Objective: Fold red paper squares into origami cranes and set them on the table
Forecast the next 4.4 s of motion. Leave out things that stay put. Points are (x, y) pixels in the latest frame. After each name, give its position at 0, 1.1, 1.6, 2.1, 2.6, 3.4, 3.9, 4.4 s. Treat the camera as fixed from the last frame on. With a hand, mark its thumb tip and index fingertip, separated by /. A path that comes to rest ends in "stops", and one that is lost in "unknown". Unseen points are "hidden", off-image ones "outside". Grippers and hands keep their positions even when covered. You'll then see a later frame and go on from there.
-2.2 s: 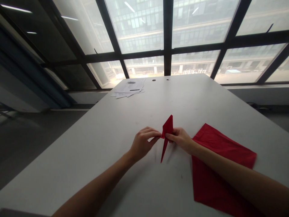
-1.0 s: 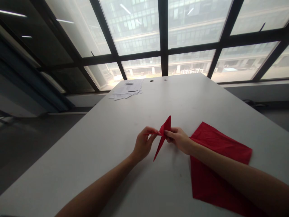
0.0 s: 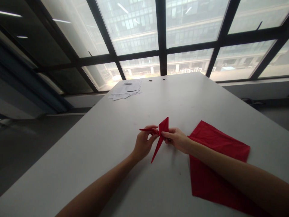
red origami crane: (162, 131) (161, 133) (161, 134) (162, 131) (161, 132) (150, 126) (152, 127) (153, 128)
left hand: (159, 134)/(157, 128) (159, 133)/(158, 130) (159, 135)/(159, 135) (159, 134)/(157, 125) (160, 135)/(160, 138) (151, 128)/(152, 130) (156, 132)/(156, 131) (157, 132)/(158, 130)
right hand: (162, 133)/(162, 137) (161, 138)/(158, 138) (159, 137)/(158, 138) (160, 135)/(158, 135) (159, 136)/(157, 136) (159, 137)/(161, 131) stops

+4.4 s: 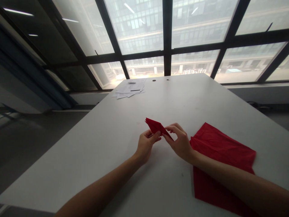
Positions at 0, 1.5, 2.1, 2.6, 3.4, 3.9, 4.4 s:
red origami crane: (156, 127) (156, 128) (155, 127) (155, 129) (156, 134) (159, 139) (160, 135)
left hand: (160, 132)/(161, 130) (163, 134)/(162, 130) (159, 131)/(159, 129) (162, 133)/(161, 131) (162, 143)/(161, 141) (163, 150)/(163, 148) (165, 141)/(165, 142)
right hand: (166, 134)/(164, 130) (165, 134)/(166, 133) (165, 137)/(162, 135) (167, 136)/(163, 137) (165, 138)/(164, 139) (164, 136)/(166, 126) (164, 135)/(163, 139)

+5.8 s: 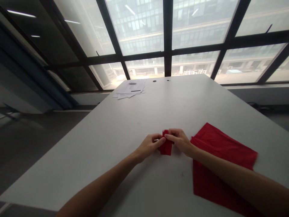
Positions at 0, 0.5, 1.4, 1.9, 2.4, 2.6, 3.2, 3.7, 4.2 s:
red origami crane: (166, 143) (164, 141) (162, 138) (162, 138) (163, 136) (164, 134) stops
left hand: (167, 138)/(166, 143) (165, 136)/(161, 142) (159, 131)/(160, 128) (159, 135)/(159, 133) (158, 133)/(158, 132) (158, 132)/(158, 132) (160, 132)/(158, 132) stops
right hand: (164, 136)/(172, 140) (164, 135)/(165, 140) (162, 143)/(161, 142) (163, 144)/(161, 142) (163, 142)/(162, 141) (164, 140)/(163, 139) (164, 137)/(164, 137) stops

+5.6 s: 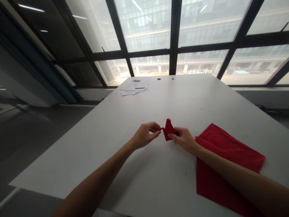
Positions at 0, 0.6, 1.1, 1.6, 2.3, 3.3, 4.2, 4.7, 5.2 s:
red origami crane: (168, 130) (167, 133) (166, 130) (166, 130) (166, 129) (167, 134) (169, 137) (168, 138) (168, 139)
left hand: (162, 132)/(163, 129) (164, 130)/(164, 132) (168, 134)/(165, 136) (167, 131)/(166, 131) (166, 132)/(164, 123) (166, 139)/(165, 129) (167, 140)/(170, 139) (165, 139)/(170, 141) (166, 143)/(171, 142)
right hand: (168, 135)/(167, 134) (167, 137)/(166, 137) (169, 132)/(167, 132) (169, 132)/(167, 128) (169, 131)/(169, 127) (171, 137)/(169, 128) (176, 138)/(170, 139) (175, 141)/(171, 143) (176, 141)/(172, 145)

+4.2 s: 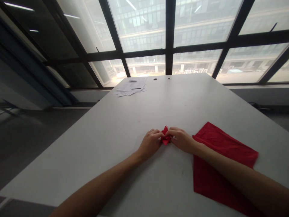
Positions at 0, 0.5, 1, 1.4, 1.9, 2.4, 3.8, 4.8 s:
red origami crane: (166, 137) (165, 138) (165, 140) (165, 140) (164, 140) (164, 140) (163, 130) (164, 131)
left hand: (164, 140)/(167, 139) (162, 140)/(167, 141) (163, 143)/(167, 142) (160, 144)/(168, 146) (162, 139)/(158, 133) (165, 143)/(161, 128) (163, 132)/(159, 124) (163, 132)/(164, 129)
right hand: (173, 138)/(167, 139) (172, 141)/(168, 144) (173, 141)/(169, 145) (172, 142)/(170, 145) (167, 140)/(165, 130) (166, 140)/(165, 133) (167, 132)/(168, 121) (167, 131)/(166, 127)

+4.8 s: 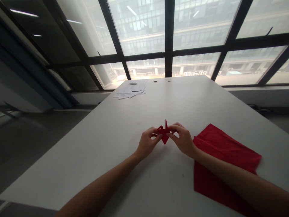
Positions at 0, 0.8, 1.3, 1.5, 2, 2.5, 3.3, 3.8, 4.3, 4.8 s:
left hand: (163, 135)/(164, 131) (164, 135)/(165, 133) (164, 134)/(165, 133) (164, 135)/(166, 134) (164, 135)/(165, 136) (165, 136)/(165, 135) (164, 132)/(164, 134) (164, 132)/(164, 136) (167, 136)/(167, 132) (155, 126)/(161, 126)
right hand: (167, 133)/(166, 129) (167, 134)/(166, 132) (166, 134)/(166, 133) (166, 134)/(166, 135) (166, 136)/(167, 138) (165, 135)/(164, 136) (165, 133)/(165, 135) (166, 133)/(166, 135) (169, 127)/(169, 126) (173, 125)/(172, 127)

